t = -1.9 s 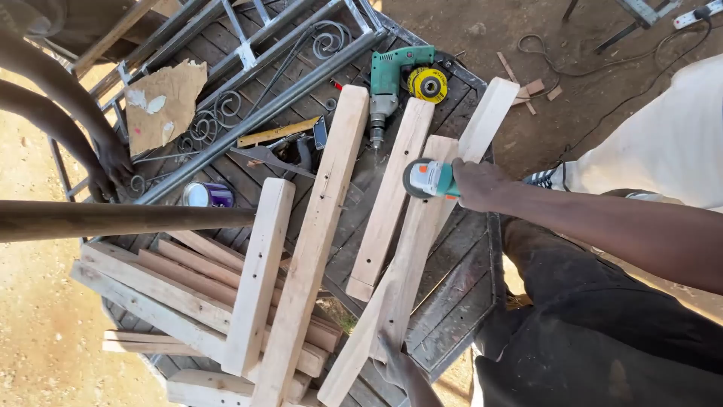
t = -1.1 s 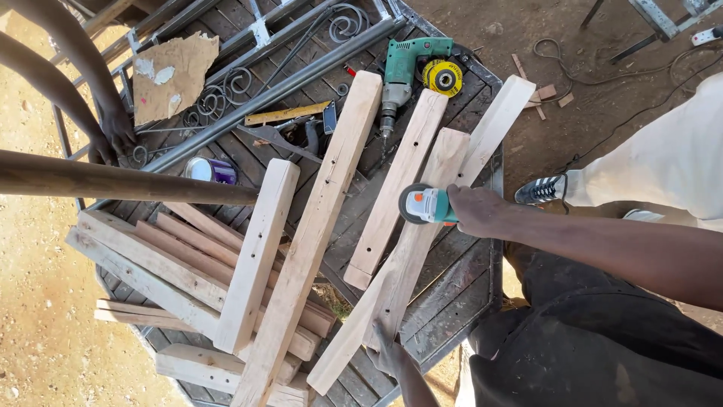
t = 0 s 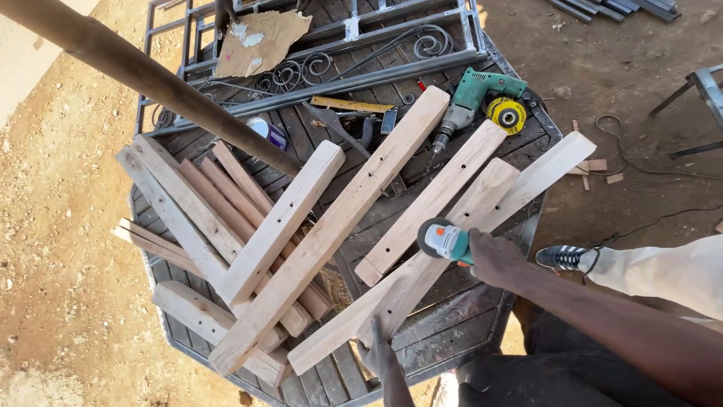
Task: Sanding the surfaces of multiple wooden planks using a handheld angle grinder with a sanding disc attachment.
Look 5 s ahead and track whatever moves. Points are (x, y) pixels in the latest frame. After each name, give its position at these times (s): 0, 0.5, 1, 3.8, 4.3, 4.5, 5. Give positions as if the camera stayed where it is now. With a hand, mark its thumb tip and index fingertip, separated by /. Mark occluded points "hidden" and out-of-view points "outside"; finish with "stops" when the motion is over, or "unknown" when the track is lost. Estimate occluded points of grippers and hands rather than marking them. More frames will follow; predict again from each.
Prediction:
teal and white angle grinder: (450, 242) (522, 173) (482, 216) (490, 201) (451, 239) (471, 216) (511, 185)
short wooden plank with drilled holes: (435, 256) (437, 249) (436, 255) (423, 262) stops
left hand: (376, 317)/(356, 340) (377, 318)/(364, 332) (379, 319)/(365, 331) (366, 318)/(359, 328) (367, 319)/(359, 327) (372, 324)/(357, 324) (367, 343)/(361, 320)
right hand: (472, 271)/(472, 245) (528, 209)/(550, 186) (497, 247)/(507, 221) (501, 232)/(517, 196) (477, 264)/(478, 236) (492, 247)/(496, 215) (521, 221)/(539, 189)

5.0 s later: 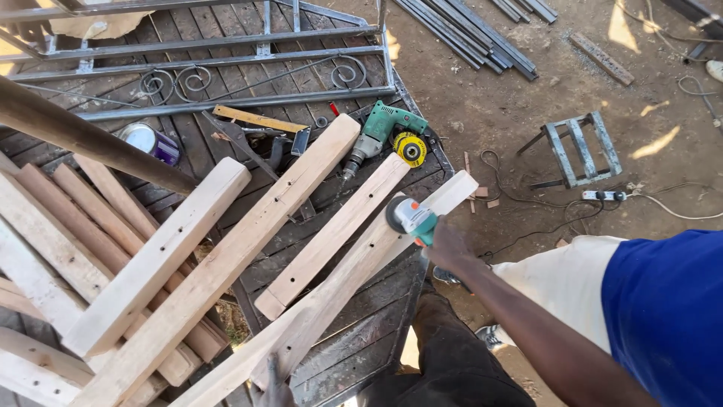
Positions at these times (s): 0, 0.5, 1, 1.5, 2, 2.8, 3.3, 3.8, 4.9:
teal and white angle grinder: (415, 219) (365, 262) (343, 298) (383, 243) (421, 222) (347, 300) (375, 265) (432, 216) (339, 306)
short wooden plank with drilled holes: (332, 289) (335, 289) (334, 288) (335, 287) (337, 287) (340, 282) (347, 280) (350, 279) (337, 286)
left hand: (270, 379)/(265, 355) (273, 355)/(249, 384) (273, 355)/(250, 382) (267, 356)/(257, 364) (272, 356)/(255, 368) (274, 351)/(262, 369) (275, 353)/(263, 369) (279, 366)/(254, 379) (272, 357)/(258, 374)
right hand: (422, 253)/(437, 224) (383, 291)/(388, 263) (366, 320)/(366, 295) (396, 274)/(403, 247) (427, 256)/(445, 227) (376, 319)/(371, 302) (397, 288)/(399, 267) (439, 249)/(455, 223) (368, 319)/(362, 303)

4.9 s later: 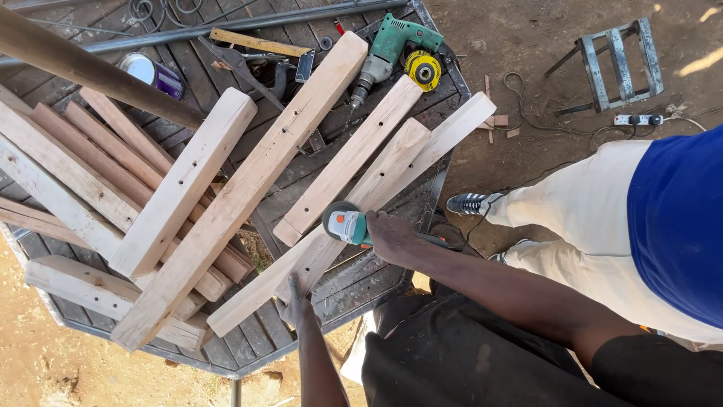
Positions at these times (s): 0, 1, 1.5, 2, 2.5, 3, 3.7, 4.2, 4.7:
teal and white angle grinder: (351, 226) (386, 189) (346, 232) (356, 217) (390, 190) (356, 212) (316, 243) (298, 260) (305, 251)
left hand: (293, 274)/(283, 289) (293, 271)/(281, 287) (292, 270)/(282, 286) (291, 272)/(279, 287) (289, 269)/(269, 282) (319, 284)/(275, 275) (303, 278)/(263, 269) stops
right hand: (379, 238)/(373, 223) (406, 210)/(409, 186) (373, 242)/(366, 227) (381, 234)/(376, 214) (409, 214)/(415, 184) (379, 229)/(378, 208) (343, 254)/(338, 235) (324, 269)/(317, 249) (332, 261)/(326, 240)

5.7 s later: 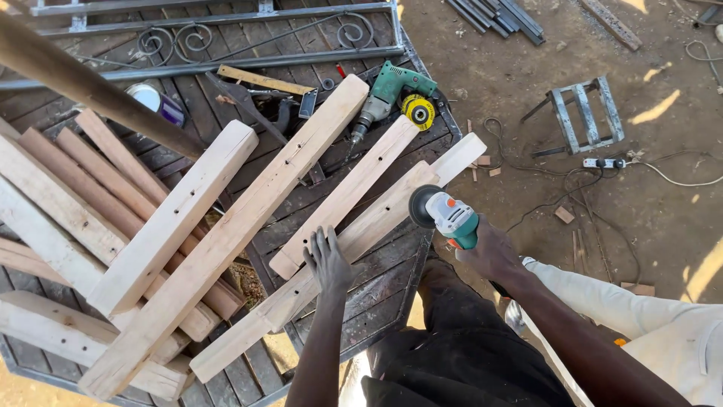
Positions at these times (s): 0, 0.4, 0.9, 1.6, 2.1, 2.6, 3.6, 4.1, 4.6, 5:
teal and white angle grinder: (451, 217) (484, 220) (470, 224) (478, 223) (401, 209) (345, 262) (310, 318) (312, 311) (359, 232) (340, 255)
short wooden plank with drilled holes: (348, 245) (350, 248) (350, 241) (339, 236) (339, 236) (343, 231) (339, 235) stops
left hand: (360, 264)/(328, 229) (360, 265)/(343, 235) (363, 257)/(346, 228) (352, 254)/(327, 230) (297, 320)/(266, 355) (280, 348)/(289, 335) (263, 387)/(290, 337) (259, 379)/(290, 337) (313, 316)/(299, 319) (313, 310)/(295, 317)
right hand: (462, 252)/(471, 221) (489, 257)/(503, 226) (480, 259)/(491, 228) (485, 259)/(497, 223) (419, 239)/(422, 215) (371, 274)/(365, 250) (341, 321)/(325, 297) (342, 318)/(329, 293) (382, 254)/(383, 220) (366, 275)/(362, 246)

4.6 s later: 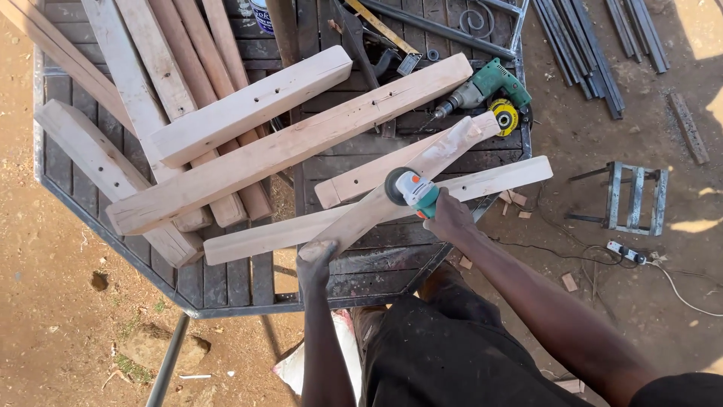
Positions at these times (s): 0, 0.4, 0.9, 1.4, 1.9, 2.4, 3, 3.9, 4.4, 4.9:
teal and white angle grinder: (417, 192) (392, 204) (435, 171) (389, 203) (485, 142) (455, 150) (449, 155) (495, 136) (473, 144) (450, 163)
right hand: (430, 220)/(443, 191) (408, 231)/(415, 205) (447, 199)/(460, 177) (410, 227)/(412, 210) (482, 174)/(502, 159) (463, 181)/(473, 162) (463, 179)/(467, 163) (499, 164)/(510, 151) (481, 171)/(491, 156) (463, 187)/(469, 172)

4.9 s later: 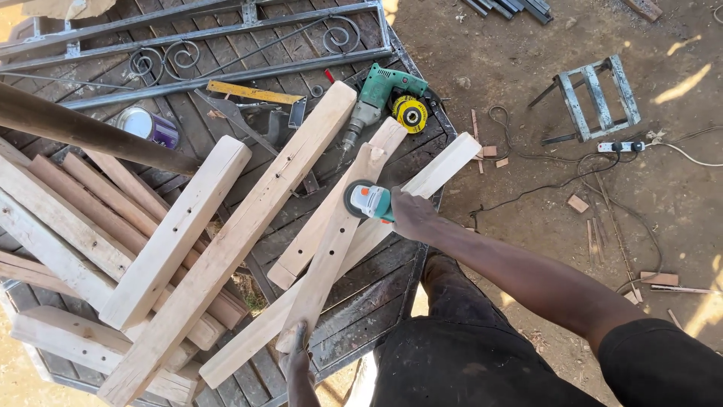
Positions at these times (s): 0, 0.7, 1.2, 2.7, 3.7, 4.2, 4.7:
teal and white angle grinder: (373, 201) (367, 207) (370, 183) (311, 320) (305, 338) (339, 264) (316, 309)
short wooden plank with drilled holes: (332, 245) (335, 246) (335, 246) (346, 231) (339, 246) stops
left hand: (307, 370)/(296, 375) (308, 323)/(294, 330) (313, 319)/(299, 331) (299, 340)/(299, 333) (259, 393)/(296, 342) (301, 338)/(300, 336) (289, 344)/(300, 337)
right hand: (395, 218)/(395, 200) (390, 228)/(390, 208) (392, 204)/(397, 172) (340, 325)/(331, 308) (335, 342)/(325, 320) (362, 288)/(362, 259) (346, 318)/(339, 298)

